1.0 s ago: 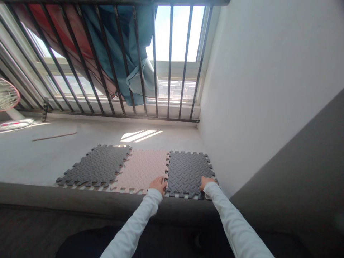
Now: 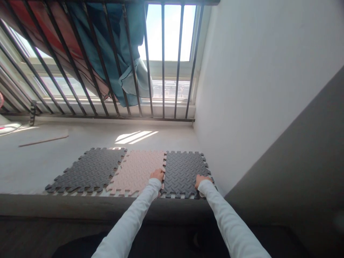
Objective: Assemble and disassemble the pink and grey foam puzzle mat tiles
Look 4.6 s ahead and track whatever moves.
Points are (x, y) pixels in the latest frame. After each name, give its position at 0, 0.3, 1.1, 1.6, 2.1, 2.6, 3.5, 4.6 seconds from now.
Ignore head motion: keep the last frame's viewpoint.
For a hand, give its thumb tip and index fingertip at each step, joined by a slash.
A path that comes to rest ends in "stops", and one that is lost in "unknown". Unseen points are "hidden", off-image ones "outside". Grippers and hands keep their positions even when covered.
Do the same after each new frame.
left hand: (162, 175)/(164, 175) (162, 178)/(165, 177) (165, 176)/(164, 170) (168, 170)/(167, 164) (170, 166)/(169, 161) (170, 160)/(168, 156) (115, 176)/(119, 171) unknown

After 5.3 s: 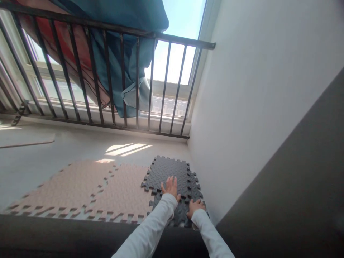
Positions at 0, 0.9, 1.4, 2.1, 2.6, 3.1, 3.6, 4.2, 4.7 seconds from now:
grey foam puzzle tile: (167, 176) (168, 170) (173, 160) (175, 157) stops
right hand: (189, 214)/(193, 199) (175, 185)/(174, 183) (182, 170)/(180, 169) (181, 168)/(181, 168) (179, 171)/(178, 167) (174, 174)/(175, 170) (167, 174)/(169, 169) (160, 172)/(163, 169) (178, 173)/(182, 169)

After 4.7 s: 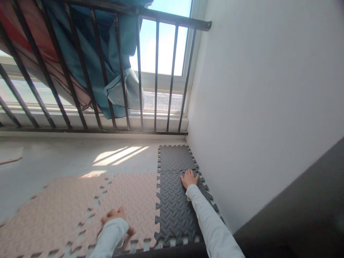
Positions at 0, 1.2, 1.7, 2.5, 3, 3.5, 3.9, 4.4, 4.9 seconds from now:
pink foam puzzle tile: (50, 213) (50, 213) (50, 213) (46, 218) (48, 216) (108, 162) (139, 159) stops
right hand: (182, 175)/(185, 170) (166, 181)/(169, 172) (159, 185)/(161, 176) (191, 200)/(196, 192) (189, 197)/(191, 189) (184, 196)/(189, 180) stops

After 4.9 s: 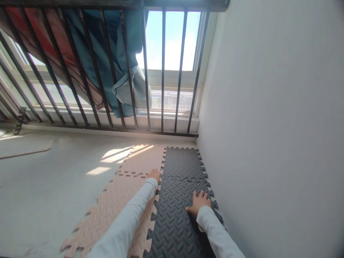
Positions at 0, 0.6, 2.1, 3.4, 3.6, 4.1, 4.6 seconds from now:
left hand: (158, 177)/(160, 176) (156, 182)/(158, 176) (150, 176)/(144, 171) unknown
right hand: (186, 210)/(195, 191) (187, 209)/(196, 191) (187, 210)/(196, 190) (187, 211)/(195, 191) (184, 204)/(187, 188) (154, 175)/(159, 166) (156, 166)/(160, 161)

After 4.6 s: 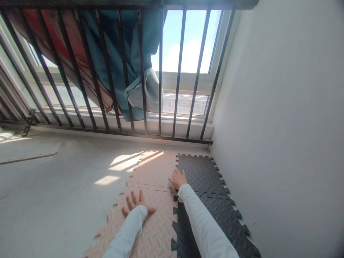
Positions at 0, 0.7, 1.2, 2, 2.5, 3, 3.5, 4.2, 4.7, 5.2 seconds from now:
grey foam puzzle tile: (210, 226) (210, 226) (210, 226) (210, 226) (210, 226) (210, 226) (210, 226) (210, 226) (210, 226) (211, 235)
pink foam puzzle tile: (143, 221) (143, 221) (143, 221) (143, 221) (143, 221) (143, 221) (143, 221) (137, 224) (138, 218) (130, 203)
right hand: (169, 178)/(173, 171) (166, 171)/(174, 164) (171, 164)/(177, 159) (172, 159)/(178, 154) (174, 187)/(177, 186) (182, 223)/(183, 207) outside/(223, 248) outside/(218, 257) outside/(216, 254) unknown

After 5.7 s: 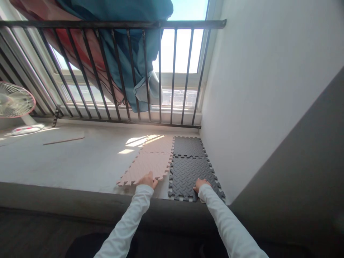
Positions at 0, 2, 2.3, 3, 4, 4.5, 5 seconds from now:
pink foam puzzle tile: (147, 168) (108, 143) (101, 140) (101, 172) (116, 164) stops
pink foam puzzle tile: (158, 143) (158, 143) (158, 143) (158, 143) (158, 144) (156, 138) (133, 130)
left hand: (154, 180)/(152, 178) (85, 135)/(83, 138) (98, 160)/(96, 159) (103, 192)/(106, 192) (166, 158)/(165, 156) (163, 142)/(162, 143) (112, 127)/(108, 129)
right hand: (193, 189)/(196, 183) (177, 158)/(173, 154) (181, 163)/(179, 155) (192, 172)/(193, 164) (182, 169)/(182, 159) stops

